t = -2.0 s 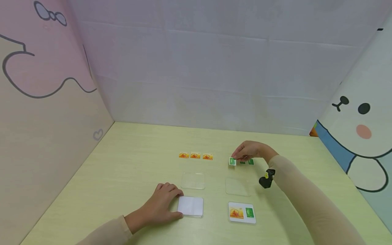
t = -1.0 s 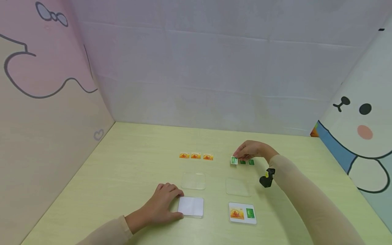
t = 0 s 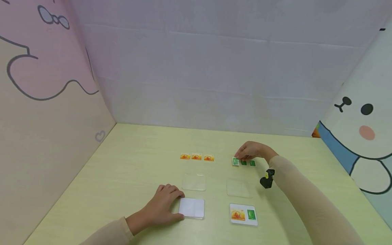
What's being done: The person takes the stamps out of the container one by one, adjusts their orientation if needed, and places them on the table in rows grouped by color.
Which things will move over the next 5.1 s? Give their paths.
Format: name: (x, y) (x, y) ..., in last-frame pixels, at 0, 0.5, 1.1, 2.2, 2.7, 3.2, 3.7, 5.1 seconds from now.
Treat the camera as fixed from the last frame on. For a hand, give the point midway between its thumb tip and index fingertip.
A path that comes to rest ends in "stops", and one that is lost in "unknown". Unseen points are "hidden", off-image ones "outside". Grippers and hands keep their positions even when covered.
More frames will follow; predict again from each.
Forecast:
right hand: (235, 158) (235, 158) (236, 159) (237, 159) (238, 161) (239, 165) (241, 172) (245, 197)

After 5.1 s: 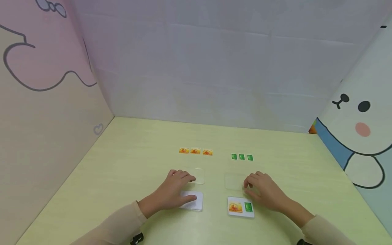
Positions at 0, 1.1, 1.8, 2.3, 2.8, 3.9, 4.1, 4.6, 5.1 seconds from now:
left hand: (195, 189) (217, 194) (228, 199) (233, 203) stops
right hand: (244, 191) (246, 204) (246, 206) stops

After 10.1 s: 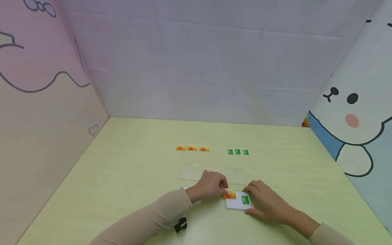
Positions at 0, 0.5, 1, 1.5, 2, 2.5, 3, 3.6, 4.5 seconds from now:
orange postage stamp: (230, 195) (229, 194) (229, 194) (228, 194) (228, 193) (226, 193) (222, 190) (214, 190) (203, 185)
left hand: (226, 192) (225, 192) (225, 192) (224, 191) (224, 191) (223, 191) (218, 188) (210, 187) (199, 182)

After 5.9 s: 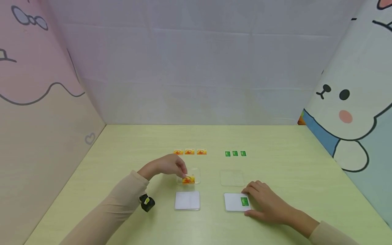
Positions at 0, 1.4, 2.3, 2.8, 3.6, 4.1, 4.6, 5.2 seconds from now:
orange postage stamp: (189, 179) (176, 172) (170, 167) (169, 165) (167, 162) (166, 161) (165, 158) (165, 157)
left hand: (184, 176) (171, 169) (167, 165) (165, 163) (164, 160) (163, 158) (162, 156) (162, 154)

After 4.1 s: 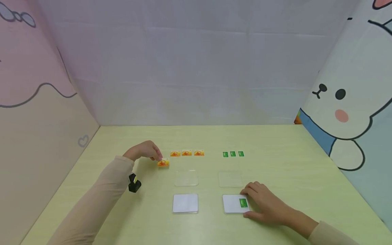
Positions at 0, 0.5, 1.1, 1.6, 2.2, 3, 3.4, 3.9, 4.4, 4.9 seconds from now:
orange postage stamp: (163, 163) (162, 160) (162, 159) (162, 157) (162, 156) stops
left hand: (160, 160) (159, 158) (159, 156) (159, 154) (160, 153) stops

